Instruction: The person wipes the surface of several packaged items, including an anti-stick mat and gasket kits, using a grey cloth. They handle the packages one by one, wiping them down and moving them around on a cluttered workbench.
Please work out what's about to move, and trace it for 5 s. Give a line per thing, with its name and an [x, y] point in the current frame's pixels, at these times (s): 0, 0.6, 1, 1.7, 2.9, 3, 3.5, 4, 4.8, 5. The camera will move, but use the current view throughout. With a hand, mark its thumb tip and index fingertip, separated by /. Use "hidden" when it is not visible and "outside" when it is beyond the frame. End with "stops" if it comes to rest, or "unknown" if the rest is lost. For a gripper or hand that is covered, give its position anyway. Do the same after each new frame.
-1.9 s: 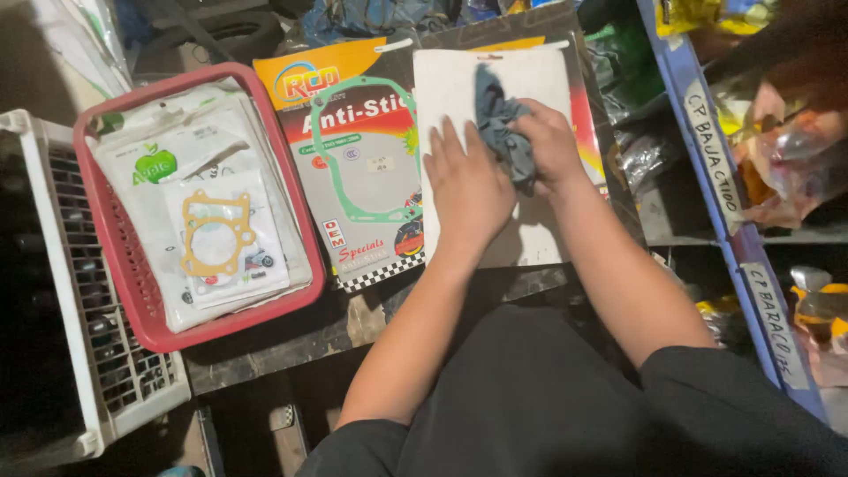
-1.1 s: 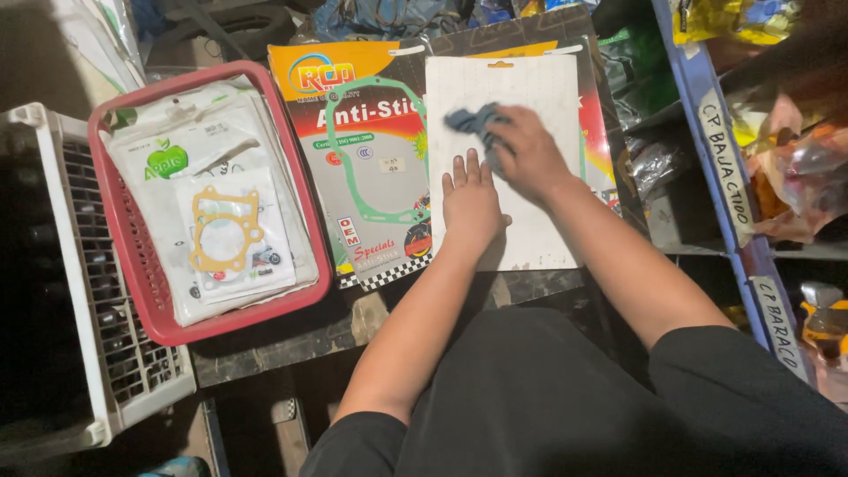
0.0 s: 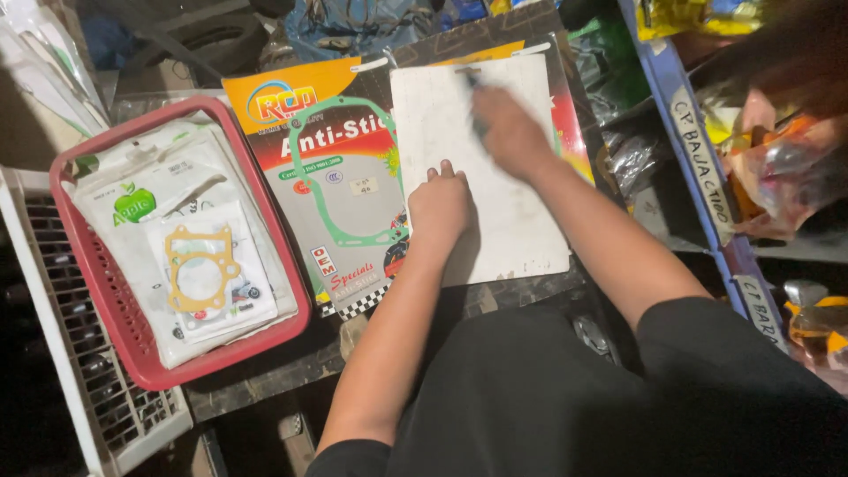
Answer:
grey cloth: [477, 106] [474, 93] [486, 107] [459, 164] [468, 148] [515, 132] [462, 149] [524, 146] [545, 171] [555, 157]
left hand: [457, 190]/[452, 184] [452, 203]/[457, 180] [459, 199]/[460, 179] [448, 185]/[442, 175] [469, 213]/[455, 182] [468, 213]/[456, 184] [471, 212]/[460, 184] [487, 226]/[457, 181] [508, 229]/[467, 177] [503, 221]/[466, 178]
right hand: [490, 126]/[474, 99] [487, 101]/[482, 64] [502, 127]/[485, 97] [478, 203]/[457, 172] [467, 173]/[467, 159] [513, 148]/[517, 135] [475, 188]/[468, 167] [528, 166]/[531, 133] [541, 175]/[549, 162] [559, 156]/[572, 144]

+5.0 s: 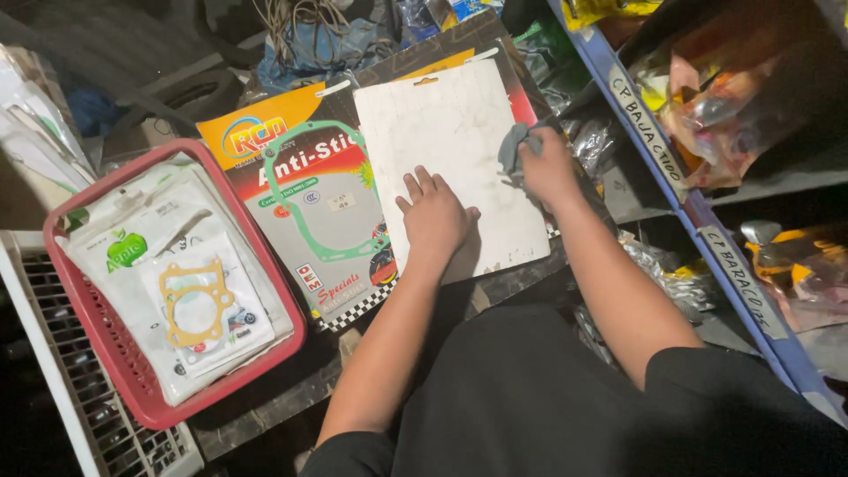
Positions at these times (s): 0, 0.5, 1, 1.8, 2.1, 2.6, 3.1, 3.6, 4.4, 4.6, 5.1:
grey cloth: [517, 148] [538, 110] [467, 85] [475, 105] [475, 111] [434, 130] [406, 159] [394, 178] [510, 148] [529, 146] [536, 145]
Anti-Stick green gasket package: [450, 172] [471, 145] [443, 140] [435, 115] [411, 98] [367, 163] [362, 183] [353, 189] [334, 200] stops
Anti-Stick green gasket package: [522, 106] [522, 106] [522, 106] [522, 106] [522, 106] [522, 106] [522, 106] [522, 106] [522, 106] [522, 106] [492, 135]
left hand: [472, 213]/[433, 178] [479, 183]/[435, 152] [508, 162]/[420, 107] [422, 178]/[371, 95] [401, 192]/[345, 114] [429, 208]/[381, 167] [400, 221]/[357, 195] [396, 213]/[351, 191] [507, 184]/[489, 146] [525, 190]/[508, 148] [542, 185]/[514, 152]
right hand: [520, 147]/[531, 134] [545, 101]/[535, 65] [478, 78]/[454, 58] [472, 103]/[479, 97] [465, 104]/[470, 96] [435, 128]/[438, 117] [409, 156]/[416, 146] [399, 178]/[404, 163] [505, 156]/[512, 141] [523, 157]/[533, 141] [537, 147]/[548, 135]

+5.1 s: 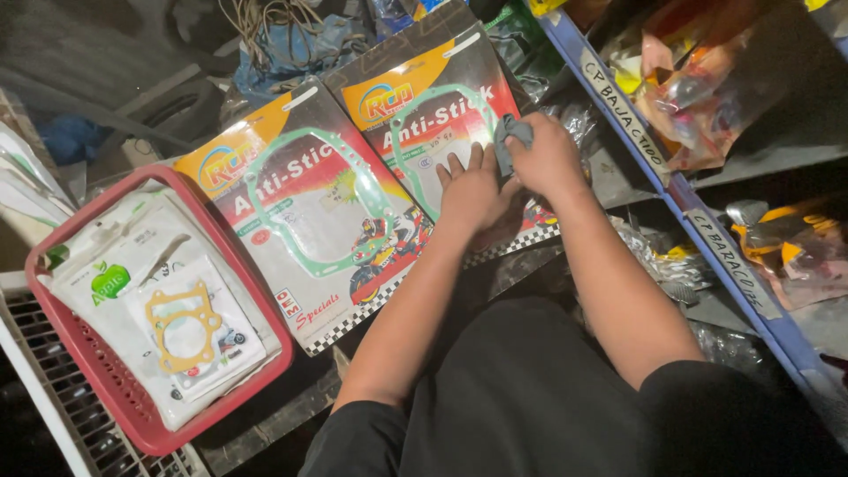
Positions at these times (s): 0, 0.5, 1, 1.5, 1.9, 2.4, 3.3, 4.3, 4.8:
grey cloth: [510, 140] [510, 114] [488, 127] [409, 160] [417, 147] [427, 166] [345, 126] [384, 144] [420, 158]
Anti-Stick green gasket package: [448, 146] [445, 123] [416, 144] [368, 165] [402, 162] stops
left hand: [518, 182]/[487, 149] [523, 169]/[491, 122] [498, 166]/[462, 107] [410, 163]/[333, 134] [425, 168]/[383, 148] [412, 189]/[386, 169] [418, 200]/[384, 168] [418, 203]/[385, 173] [391, 197]/[387, 168]
right hand: [510, 143]/[522, 128] [523, 119]/[518, 94] [497, 121]/[491, 97] [418, 162]/[408, 148] [416, 159]/[421, 140] [434, 176]/[433, 149] [358, 128]/[338, 119] [401, 159]/[398, 141] [435, 180]/[430, 167]

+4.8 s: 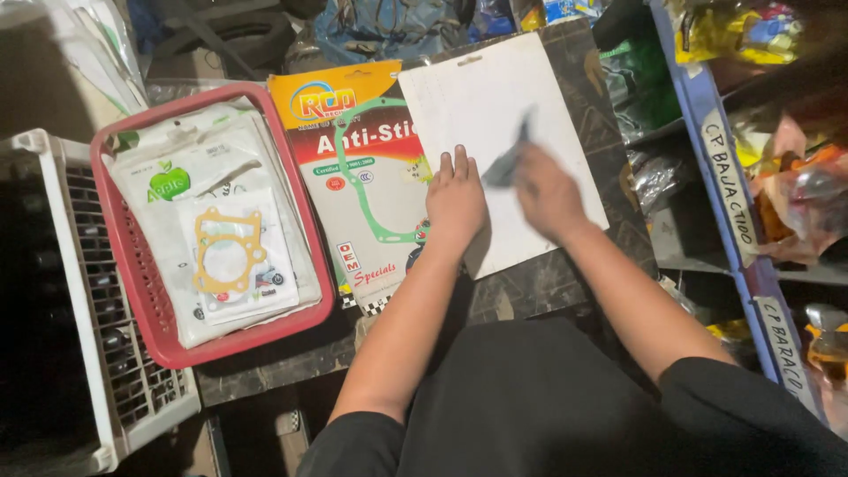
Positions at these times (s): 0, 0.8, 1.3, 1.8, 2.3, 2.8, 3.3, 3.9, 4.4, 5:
grey cloth: [509, 159] [542, 146] [434, 123] [430, 154] [476, 139] [475, 127] [481, 153] [469, 146] [509, 114] [501, 128]
Anti-Stick green gasket package: [501, 154] [501, 154] [501, 154] [501, 154] [501, 154] [501, 154] [501, 154] [501, 154] [501, 154] [520, 152]
left hand: [467, 188]/[470, 159] [460, 192]/[467, 163] [477, 200]/[468, 179] [492, 208]/[482, 197] [484, 209]/[477, 187] [483, 209]/[477, 185] [482, 210]/[474, 186] [479, 212]/[476, 184] [507, 214]/[481, 178] [497, 151]/[456, 113]
right hand: [517, 185]/[516, 171] [549, 162]/[554, 145] [447, 137]/[439, 114] [444, 161]/[442, 151] [492, 144]/[492, 137] [493, 142]/[474, 114] [507, 165]/[487, 134] [487, 170]/[471, 139] [511, 143]/[518, 111] [494, 151]/[501, 118]

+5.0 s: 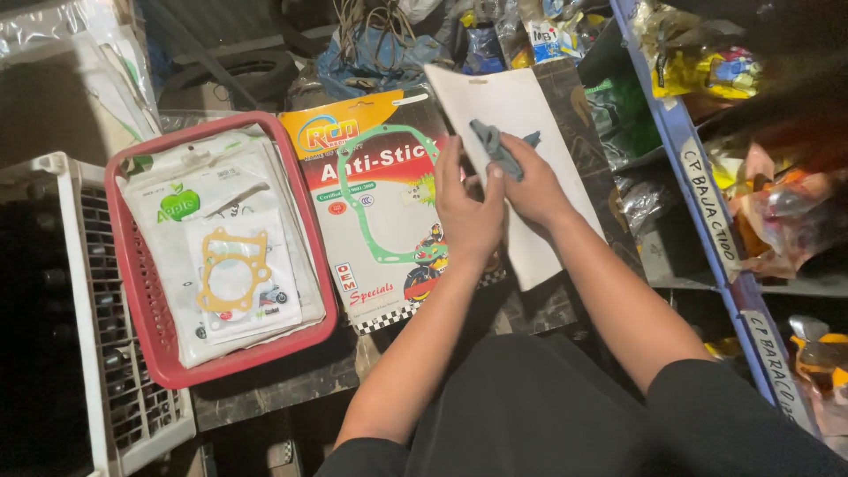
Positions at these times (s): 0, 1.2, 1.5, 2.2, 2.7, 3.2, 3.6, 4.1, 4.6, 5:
grey cloth: [498, 150] [633, 55] [638, 63] [571, 113] [505, 137] [481, 156] [475, 110] [477, 98] [500, 174] [539, 155]
Anti-Stick green gasket package: [517, 172] [541, 147] [556, 153] [476, 187] stops
left hand: [495, 171]/[457, 135] [560, 184]/[539, 138] [548, 189]/[528, 149] [520, 186]/[492, 154] [508, 187]/[484, 159] [478, 222]/[456, 178] [481, 224]/[456, 180] [478, 220]/[453, 178] [471, 207]/[456, 176] [460, 193]/[458, 169]
right hand: [492, 171]/[498, 140] [622, 124]/[613, 58] [630, 125]/[616, 70] [568, 129]/[582, 105] [499, 161]/[525, 122] [493, 184]/[488, 162] [458, 133]/[461, 119] [452, 123]/[451, 100] [488, 203]/[481, 176] [509, 179]/[520, 153]

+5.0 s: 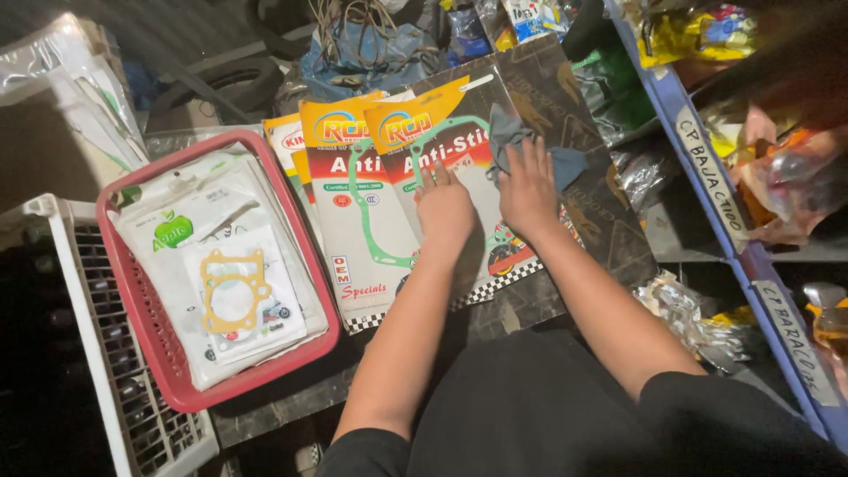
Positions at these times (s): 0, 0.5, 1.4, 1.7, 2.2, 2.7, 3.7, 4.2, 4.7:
grey cloth: [527, 148] [524, 187] [515, 201] [505, 206] [510, 203] [539, 177] [537, 174] [489, 177] [473, 172]
Anti-Stick green gasket package: [466, 188] [466, 188] [466, 188] [466, 188] [466, 188] [466, 188] [466, 188] [418, 202] [393, 210]
left hand: [453, 195]/[448, 172] [454, 199]/[451, 177] [451, 203]/[446, 180] [460, 203]/[450, 183] [451, 200]/[447, 182] [448, 200]/[444, 181] [445, 208]/[446, 182] [441, 196]/[419, 176] [426, 200]/[401, 183]
right hand: [501, 176]/[508, 149] [494, 226]/[482, 199] [487, 259]/[468, 236] [466, 246]/[453, 214] [483, 261]/[468, 238] [498, 210]/[494, 182] [520, 191]/[531, 163] [493, 185]/[493, 167] [474, 174]/[470, 161]

